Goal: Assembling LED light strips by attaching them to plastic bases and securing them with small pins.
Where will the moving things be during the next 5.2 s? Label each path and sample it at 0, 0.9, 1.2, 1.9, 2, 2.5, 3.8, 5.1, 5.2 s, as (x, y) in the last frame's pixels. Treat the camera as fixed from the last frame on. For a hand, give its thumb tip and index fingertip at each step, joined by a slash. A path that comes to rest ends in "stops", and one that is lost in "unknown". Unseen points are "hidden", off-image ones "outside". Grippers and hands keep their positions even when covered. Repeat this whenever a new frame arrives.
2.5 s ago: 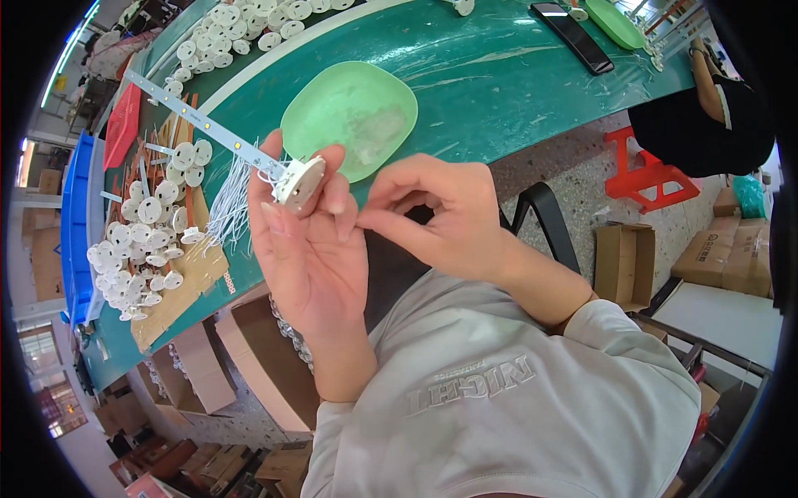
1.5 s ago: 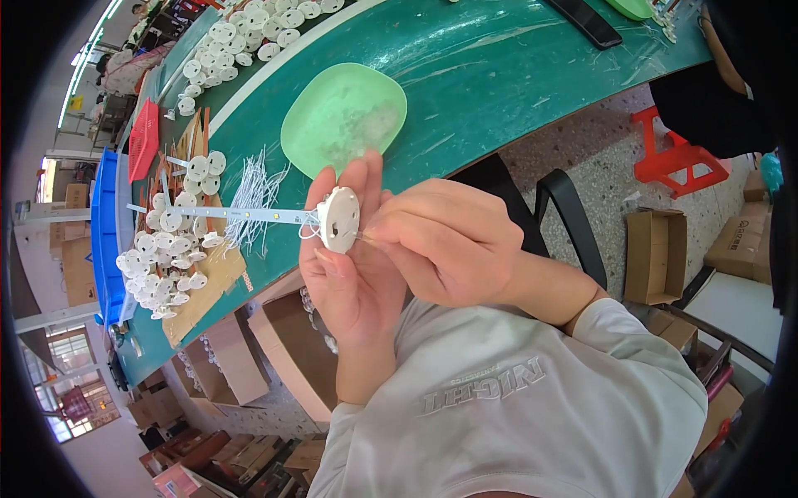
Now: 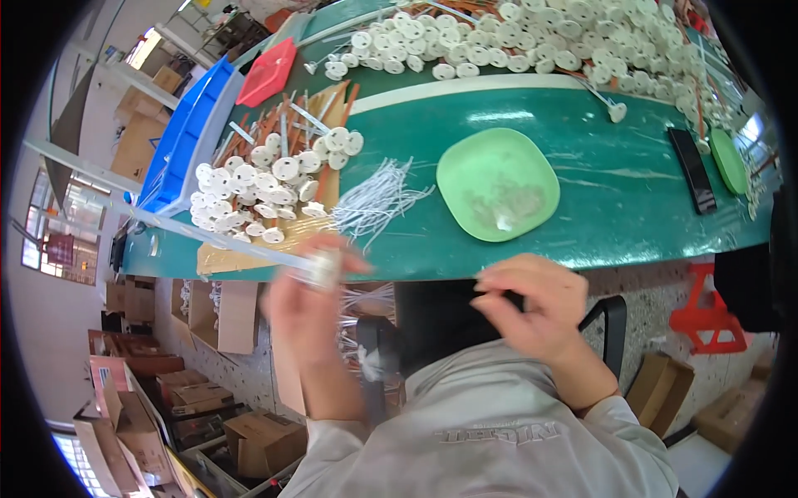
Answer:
LED strip with round white base: hidden outside outside (458, 16) (474, 103) (479, 252) (553, 264) (498, 264) (494, 262)
left hand: (321, 269)/(310, 234) (200, 236)/(205, 224) (286, 229)/(298, 222) (366, 245)/(363, 231) (449, 271)/(445, 238) (513, 362)/(526, 300) (515, 353)/(519, 311) (504, 357)/(524, 317) (501, 359)/(521, 319)
right hand: (499, 284)/(504, 278) (586, 143)/(601, 138) (469, 19)/(465, 11) (499, 114)/(501, 99) (515, 214)/(512, 201) (535, 353)/(542, 345) (536, 325)/(535, 321) (527, 351)/(537, 352) (527, 348)/(539, 348)

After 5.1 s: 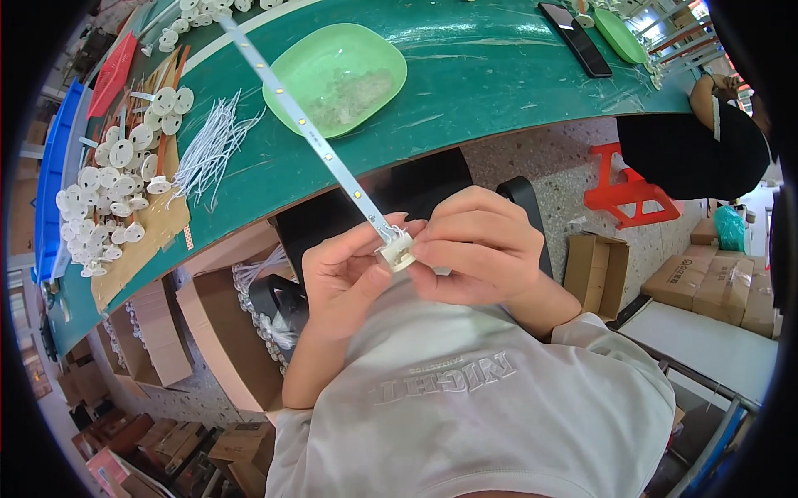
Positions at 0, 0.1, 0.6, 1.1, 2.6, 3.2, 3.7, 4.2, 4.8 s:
LED strip with round white base: (318, 143) (312, 143) (207, 131) (203, 95) (296, 118) (255, 205) (227, 186) (173, 214) hidden
left hand: (388, 268)/(397, 213) (386, 271)/(393, 215) (323, 220)/(308, 170) (306, 180)/(291, 140) (254, 321)/(340, 173) (383, 303)/(346, 191) (366, 250)/(340, 175) (330, 230)/(300, 189) (68, 257)/(68, 262)
right hand: (414, 252)/(422, 245) (413, 247)/(423, 239) (370, 164)/(363, 155) (359, 62)/(348, 59) (410, 224)/(424, 216) (425, 237)/(435, 233) (399, 225)/(404, 219) (341, 200)/(331, 200) (341, 14)/(335, 8)

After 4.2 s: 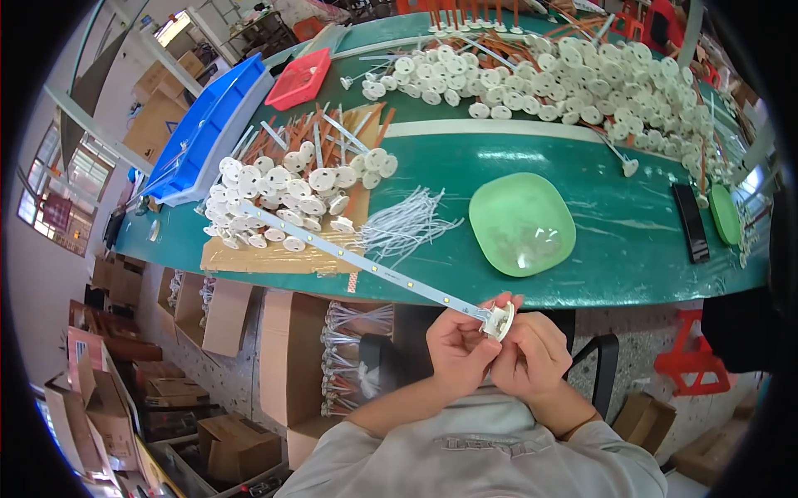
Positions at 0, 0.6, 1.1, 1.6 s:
left hand: (496, 343)/(486, 306) (201, 202)/(196, 204) (206, 227)/(192, 221) (328, 299)/(332, 298)
right hand: (512, 327)/(510, 326) (559, 191)/(559, 187) (467, 63)/(451, 63) (501, 72)/(484, 57)

